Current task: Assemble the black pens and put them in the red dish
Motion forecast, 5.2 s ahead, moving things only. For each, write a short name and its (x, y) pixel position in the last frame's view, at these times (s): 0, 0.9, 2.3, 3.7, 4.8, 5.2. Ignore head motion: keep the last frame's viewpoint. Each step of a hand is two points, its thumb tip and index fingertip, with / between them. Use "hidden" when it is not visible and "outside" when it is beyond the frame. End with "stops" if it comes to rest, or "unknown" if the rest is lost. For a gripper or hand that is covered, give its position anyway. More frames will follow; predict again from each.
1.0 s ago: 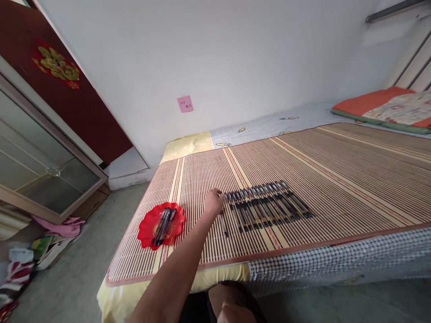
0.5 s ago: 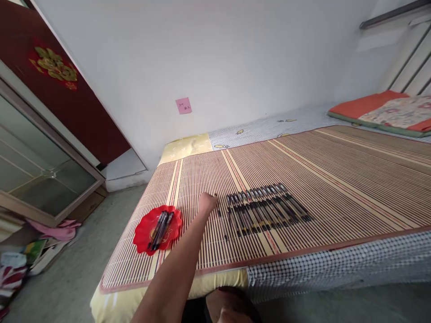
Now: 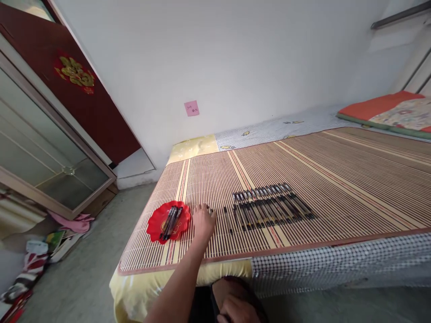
clear pen barrel with black grip: (228, 221) hidden (182, 287) (187, 271) (204, 284) (205, 285)
thin black pen refill: (236, 219) hidden (220, 226) (208, 249) (232, 240) (233, 240)
left hand: (214, 212)/(212, 209) (233, 224)/(231, 214) (189, 290)/(190, 290) (205, 289)/(204, 286) (199, 298)/(219, 296) (201, 299)/(220, 296)
right hand: (223, 314)/(224, 318) (223, 314)/(223, 316) (220, 234)/(224, 239) (201, 257)/(207, 264) (244, 230)/(241, 227) (244, 233)/(241, 228)

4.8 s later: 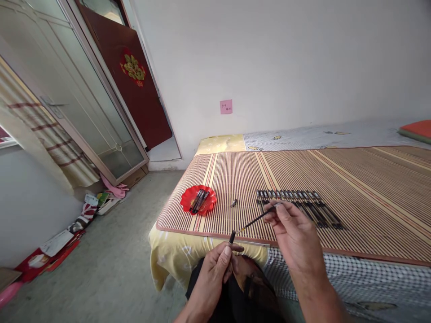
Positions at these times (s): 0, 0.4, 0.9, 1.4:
right hand: (277, 204)/(273, 204) (277, 206)/(273, 203) (278, 205)/(274, 202) (272, 212)/(267, 208)

